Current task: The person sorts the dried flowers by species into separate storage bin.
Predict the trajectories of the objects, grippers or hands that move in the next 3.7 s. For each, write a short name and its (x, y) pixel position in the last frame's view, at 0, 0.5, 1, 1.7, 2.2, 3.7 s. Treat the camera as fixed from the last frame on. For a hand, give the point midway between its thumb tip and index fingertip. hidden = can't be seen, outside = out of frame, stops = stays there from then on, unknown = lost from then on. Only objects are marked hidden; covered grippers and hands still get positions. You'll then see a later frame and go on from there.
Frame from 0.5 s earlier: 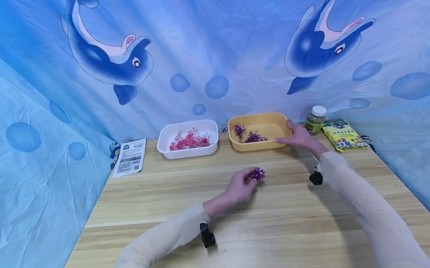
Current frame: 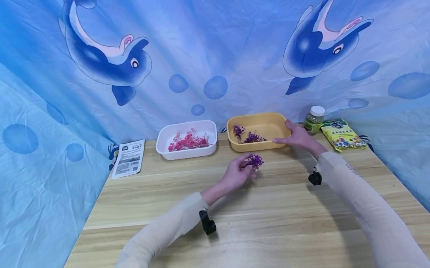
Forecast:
purple dried flower sprig: (255, 161) (254, 152) (257, 138) (266, 116) (270, 115) (274, 128)
left hand: (249, 161) (247, 150) (251, 137) (261, 114) (265, 113) (265, 116)

